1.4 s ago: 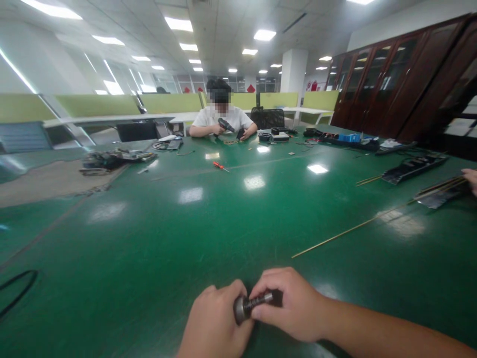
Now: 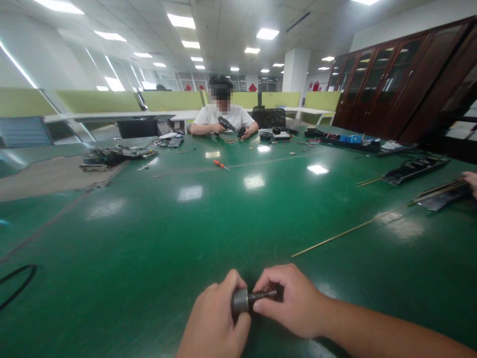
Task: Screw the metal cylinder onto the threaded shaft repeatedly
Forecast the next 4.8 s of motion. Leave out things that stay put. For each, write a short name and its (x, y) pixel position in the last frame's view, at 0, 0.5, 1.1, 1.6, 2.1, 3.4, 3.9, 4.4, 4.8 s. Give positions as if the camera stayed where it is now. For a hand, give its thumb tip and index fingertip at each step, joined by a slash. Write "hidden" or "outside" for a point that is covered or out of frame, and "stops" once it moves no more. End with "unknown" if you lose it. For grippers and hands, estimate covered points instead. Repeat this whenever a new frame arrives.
left hand: (237, 316)/(245, 302) (241, 313)/(242, 317) (239, 314)/(241, 321) (238, 314)/(240, 321) (241, 312)/(240, 321) (239, 313)/(239, 322) (239, 315)/(238, 320) stops

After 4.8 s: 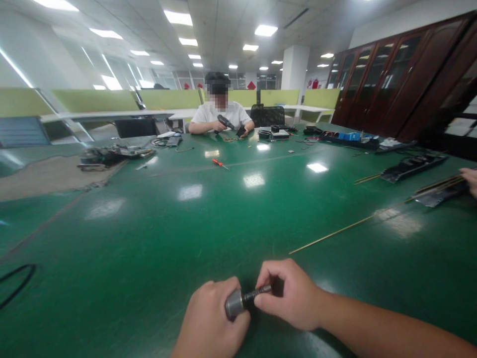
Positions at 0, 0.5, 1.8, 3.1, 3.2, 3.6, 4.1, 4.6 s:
right hand: (256, 302)/(261, 300) (257, 302)/(263, 297) (260, 299)/(265, 295) (261, 292)/(266, 289) (262, 292)/(267, 288) (261, 291)/(266, 287) stops

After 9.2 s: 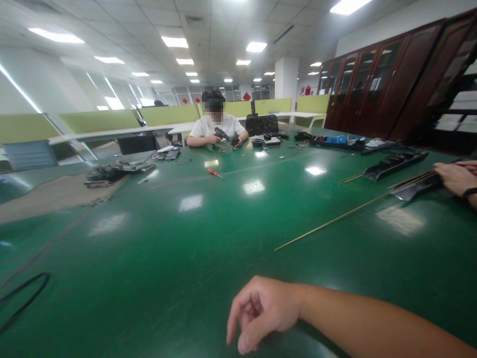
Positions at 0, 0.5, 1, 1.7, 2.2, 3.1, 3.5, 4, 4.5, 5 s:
metal cylinder with threaded shaft: hidden hidden (224, 275) (241, 272) stops
right hand: outside/(227, 348) outside/(227, 348) (247, 279)/(242, 253) (246, 281)/(242, 276) (245, 286)/(246, 282) (246, 283)/(249, 280) stops

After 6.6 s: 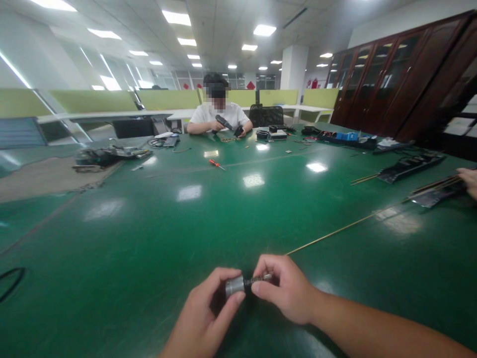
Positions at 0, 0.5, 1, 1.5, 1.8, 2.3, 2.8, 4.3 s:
metal cylinder with threaded shaft: (246, 283) (245, 282) (243, 280) (241, 279) (240, 279) (238, 277) (235, 276) (232, 275)
left hand: (239, 293)/(242, 281) (239, 292)/(240, 279) (236, 291)/(237, 277) (233, 287)/(236, 273) (234, 288)/(235, 274) (230, 287)/(232, 273) (225, 283)/(228, 270) (220, 278)/(226, 268)
right hand: (253, 290)/(259, 288) (252, 287)/(260, 286) (252, 284)/(259, 283) (254, 282)/(260, 281) stops

